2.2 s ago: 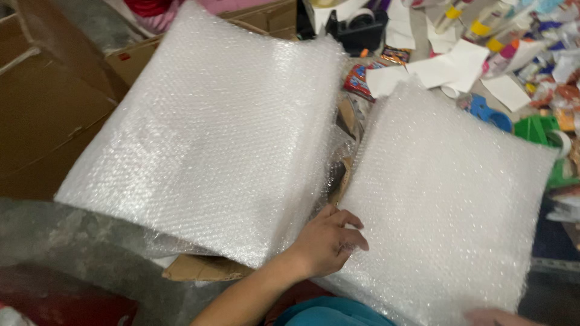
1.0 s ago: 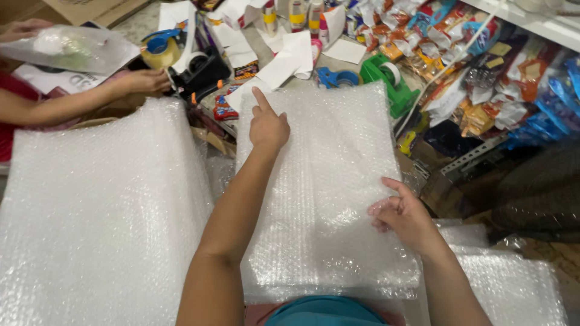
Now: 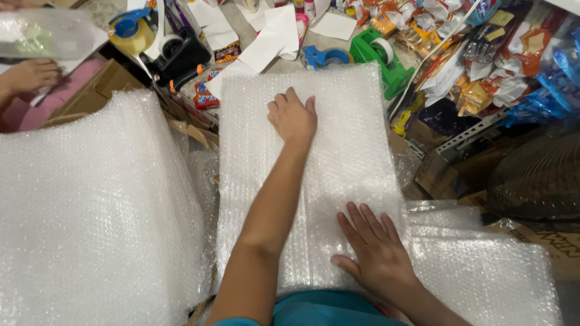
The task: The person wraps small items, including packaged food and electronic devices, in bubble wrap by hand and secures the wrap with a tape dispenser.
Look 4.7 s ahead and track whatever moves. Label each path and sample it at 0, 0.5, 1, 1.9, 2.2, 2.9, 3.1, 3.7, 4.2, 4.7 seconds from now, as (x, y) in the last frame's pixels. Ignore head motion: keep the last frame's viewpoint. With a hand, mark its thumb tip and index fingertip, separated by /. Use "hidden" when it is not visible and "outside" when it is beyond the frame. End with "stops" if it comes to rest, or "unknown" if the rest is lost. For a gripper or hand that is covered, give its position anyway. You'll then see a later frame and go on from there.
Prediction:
bubble wrap sheet: (308, 177) (389, 128) (327, 148) (311, 163) stops
red polvoron snack packs: (208, 89) (208, 89) (208, 89) (208, 89) (208, 89) (214, 86) (215, 88) (233, 56) (296, 155) (293, 157)
white paper label: (228, 79) (228, 79) (228, 79) (228, 79) (228, 79) (225, 65) (223, 62) (236, 30) (308, 158) (330, 173)
white paper strip: (260, 52) (260, 52) (260, 52) (260, 52) (260, 52) (235, 31) (225, 25) outside (363, 110) (369, 138)
left hand: (316, 96)/(299, 88) (382, 95)/(378, 61) (278, 36)/(265, 10) (248, 61)/(245, 56) (193, 93)/(180, 68) (216, 101)/(205, 57) (224, 91)/(205, 57) (230, 71)/outside (283, 198)/(277, 113) (285, 190)/(275, 125)
right hand: (332, 258)/(341, 214) (342, 250)/(361, 204) (353, 247)/(369, 198) (270, 234)/(260, 190) (278, 230)/(271, 191) (278, 219)/(276, 197) (277, 215)/(275, 195) (281, 219)/(280, 180) (305, 154)/(304, 130) (303, 181)/(300, 160)

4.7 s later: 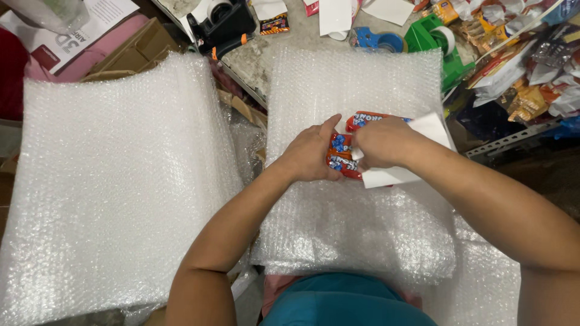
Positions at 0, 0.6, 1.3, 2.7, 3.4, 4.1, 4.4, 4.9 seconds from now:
white paper label: (390, 170) (481, 204) (479, 199) (445, 198) (428, 195) (354, 208) (324, 204) (322, 190)
white paper strip: (430, 138) (503, 180) (522, 237) (538, 82) (492, 91) (524, 88) (440, 136) (420, 131)
left hand: (340, 182)/(337, 115) (383, 135)/(378, 114) (355, 179)/(360, 136) (458, 178)/(465, 182) (437, 180)/(432, 173) (354, 187)/(360, 193) (327, 181)/(332, 188) (334, 164)/(324, 161)
right hand: (363, 175)/(360, 153) (468, 184)/(472, 175) (515, 221)/(515, 218) outside (564, 44)/(553, 38) (574, 48)/(578, 47) (441, 103)/(445, 104) (427, 105)/(449, 105)

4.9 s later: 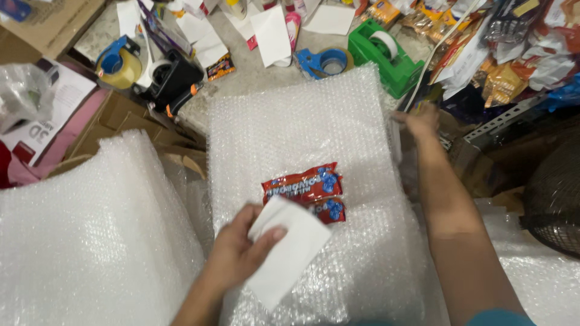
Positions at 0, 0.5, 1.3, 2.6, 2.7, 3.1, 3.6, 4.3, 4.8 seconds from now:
bubble wrap sheet: (308, 199) (308, 199) (308, 199) (305, 204) (306, 207) (305, 206) (307, 218) (318, 171) (316, 166)
red polvoron snack packs: (305, 193) (316, 199) (289, 207) (289, 215) (289, 216) (289, 215) (296, 211) (305, 205) (314, 197)
white paper label: (285, 249) (308, 215) (277, 221) (276, 218) (275, 218) (274, 218) (282, 219) (302, 207) (309, 196)
left hand: (281, 231)/(274, 224) (323, 203)/(305, 170) (247, 297)/(239, 275) outside outside (241, 324)/(241, 308) (264, 317)/(258, 298) (297, 191)/(288, 178) (301, 187)/(286, 177)
right hand: (396, 114)/(421, 109) (352, 179)/(363, 133) (302, 249)/(260, 194) (304, 243)/(262, 189) (302, 244)/(262, 190) (301, 240)/(261, 191) (289, 240)/(269, 189) (330, 164)/(311, 142) (377, 181)/(386, 161)

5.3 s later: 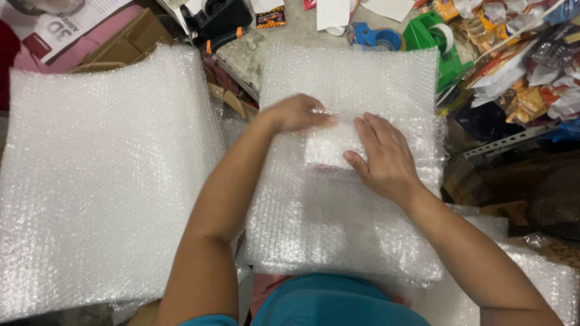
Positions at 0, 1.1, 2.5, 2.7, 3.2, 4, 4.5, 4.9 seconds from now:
bubble wrap sheet: (352, 131) (340, 99) (380, 131) (382, 131) (369, 122) (370, 125) (373, 125) (375, 119)
red polvoron snack packs: (344, 152) (328, 107) hidden hidden (378, 117) stops
green desktop tape dispenser: (438, 47) (438, 47) (438, 47) (438, 47) (438, 47) (435, 36) (423, 39) (423, 39)
left hand: (336, 124)/(319, 113) (329, 106)/(325, 75) (362, 155)/(375, 121) (359, 151)/(381, 132) (346, 141)/(361, 121) (346, 141)/(362, 122) (345, 145)/(361, 125) (349, 142)/(361, 128)
right hand: (346, 151)/(360, 119) (339, 88)/(344, 76) (371, 157)/(412, 119) (368, 158)/(379, 106) (477, 53)/(479, 52) (438, 64)/(443, 66) (455, 89)/(458, 93) (440, 125)/(430, 127)

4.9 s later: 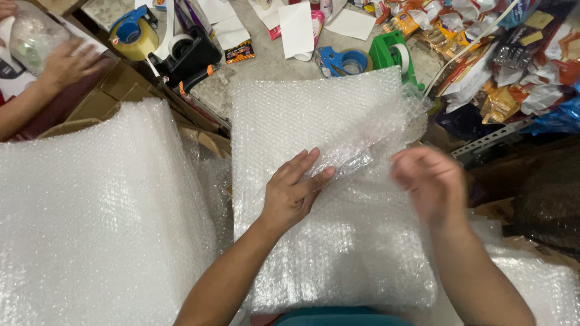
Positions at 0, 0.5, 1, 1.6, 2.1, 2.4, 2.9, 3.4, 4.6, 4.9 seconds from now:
bubble wrap sheet: (349, 154) (350, 166) (350, 167) (334, 160) (325, 190) (318, 199) (308, 215) (283, 223) (257, 199) (288, 211)
red polvoron snack packs: (349, 159) hidden hidden (334, 177) (318, 209) (316, 223) (309, 224) hidden hidden hidden
blue handheld tape dispenser: (344, 62) (344, 62) (344, 62) (344, 62) (344, 62) (344, 62) (344, 62) (344, 62) (345, 21) (390, 107)
left hand: (324, 183)/(333, 171) (329, 193)/(337, 183) (369, 173)/(336, 117) (325, 246)/(289, 158) (270, 228)/(277, 166) (295, 213)/(310, 177) (289, 230)/(302, 201) (287, 251)/(282, 188) (276, 222)/(246, 172) (313, 227)/(239, 148)
right hand: (410, 162)/(401, 165) (349, 179)/(361, 191) (347, 196)/(360, 193) (384, 194)/(343, 140) (340, 206)/(324, 152) (332, 200)/(328, 176) (334, 208)/(325, 192) (296, 250)/(300, 243) (345, 35)/(356, 27) (382, 64)/(386, 36)

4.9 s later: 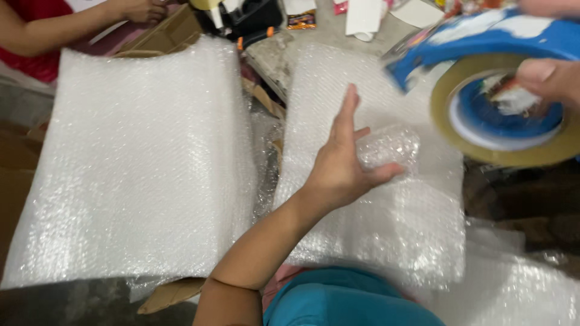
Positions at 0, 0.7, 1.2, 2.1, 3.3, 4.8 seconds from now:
bubble wrap sheet: (385, 154) (407, 157) (413, 154) (391, 148) (511, 185) (462, 179)
blue handheld tape dispenser: (494, 86) (479, 209) (519, 175) (436, 122) stops
left hand: (404, 173)/(354, 88) (415, 159)/(429, 127) (433, 182)/(401, 82) (386, 164)/(380, 118) (377, 183)/(367, 178) (390, 187)/(383, 163)
right hand: (497, 44)/(509, 17) (477, 255)/(454, 199) (529, 186)/(536, 123) (411, 157)/(409, 137) outside outside/(553, 169)

